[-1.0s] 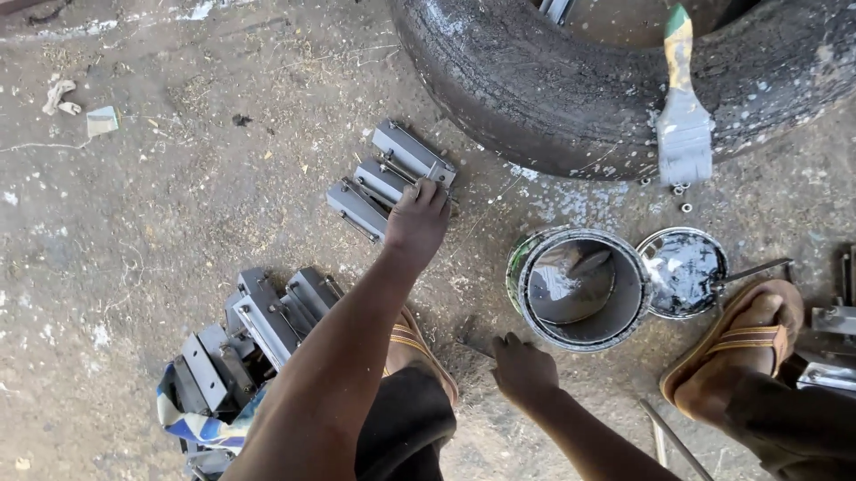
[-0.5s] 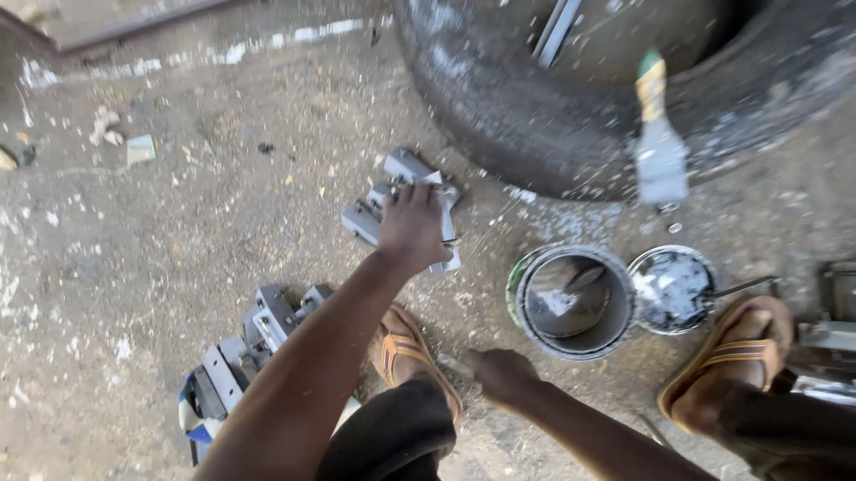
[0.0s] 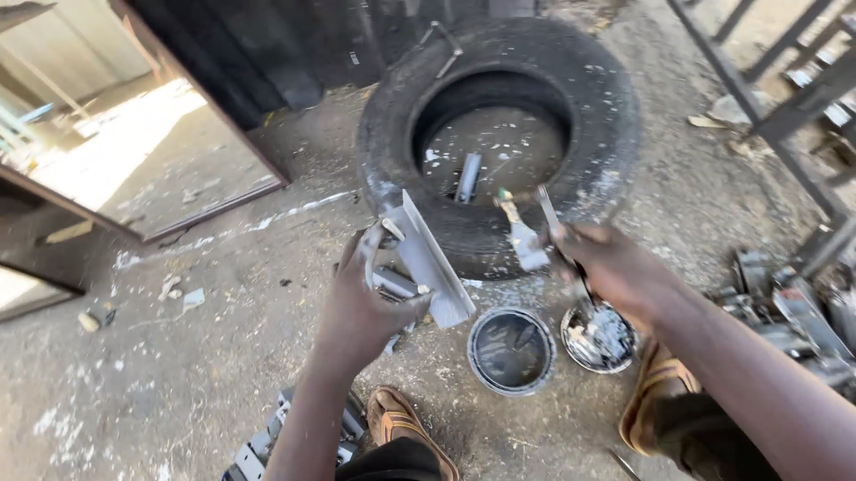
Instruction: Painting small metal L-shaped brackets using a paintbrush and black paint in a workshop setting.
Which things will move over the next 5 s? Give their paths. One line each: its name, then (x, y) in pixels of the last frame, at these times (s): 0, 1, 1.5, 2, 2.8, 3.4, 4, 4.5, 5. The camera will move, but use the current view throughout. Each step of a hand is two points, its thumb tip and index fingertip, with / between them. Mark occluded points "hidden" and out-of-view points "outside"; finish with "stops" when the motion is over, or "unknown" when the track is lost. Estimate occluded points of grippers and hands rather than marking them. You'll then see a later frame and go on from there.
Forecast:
grey L-shaped metal bracket: (428, 262) (517, 250) (518, 250) (512, 252) (518, 284) (494, 286) (475, 274) (469, 279) (485, 283)
dark metal strip with two bolts: (564, 249) (566, 231) (559, 231) (536, 252) (541, 283) (514, 285) hidden hidden (495, 278)
left hand: (430, 306)/(381, 233) (529, 310)/(480, 213) (528, 304)/(485, 208) (539, 308)/(485, 213) (527, 319)/(499, 234) (511, 324)/(472, 250) (490, 309)/(441, 251) (477, 315)/(436, 250) (517, 342)/(455, 236)
right hand: (549, 233)/(536, 253) (558, 221)/(540, 235) (550, 211)/(558, 250) (540, 229)/(536, 243) (530, 359)/(506, 233) (522, 353)/(498, 239) (501, 305)/(512, 301) (510, 279)/(511, 256) (499, 279)/(492, 248)

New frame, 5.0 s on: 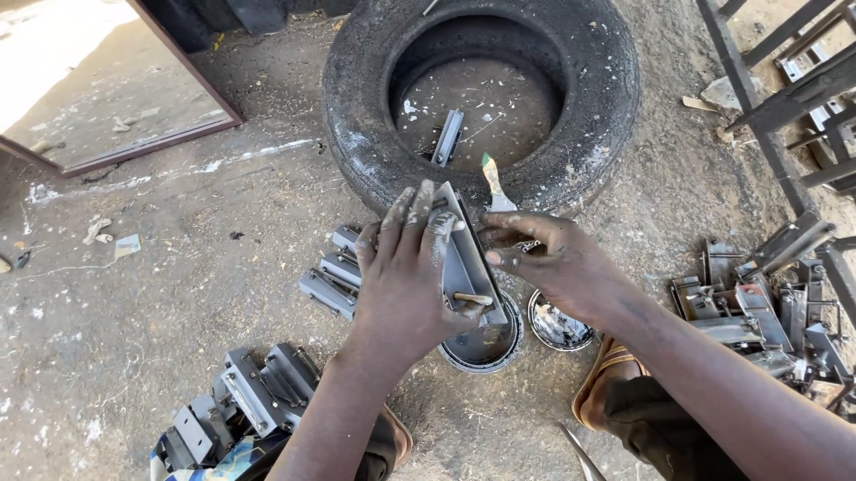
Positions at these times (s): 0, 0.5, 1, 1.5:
grey L-shaped metal bracket: (465, 257) (467, 261) (380, 221) (358, 226)
left hand: (495, 324)/(439, 202) (490, 318)/(439, 218) (364, 221)/(357, 235) (324, 193)/(352, 234)
right hand: (486, 258)/(479, 220) (487, 252)/(479, 235) (507, 240)/(506, 227) (423, 285)/(436, 217)

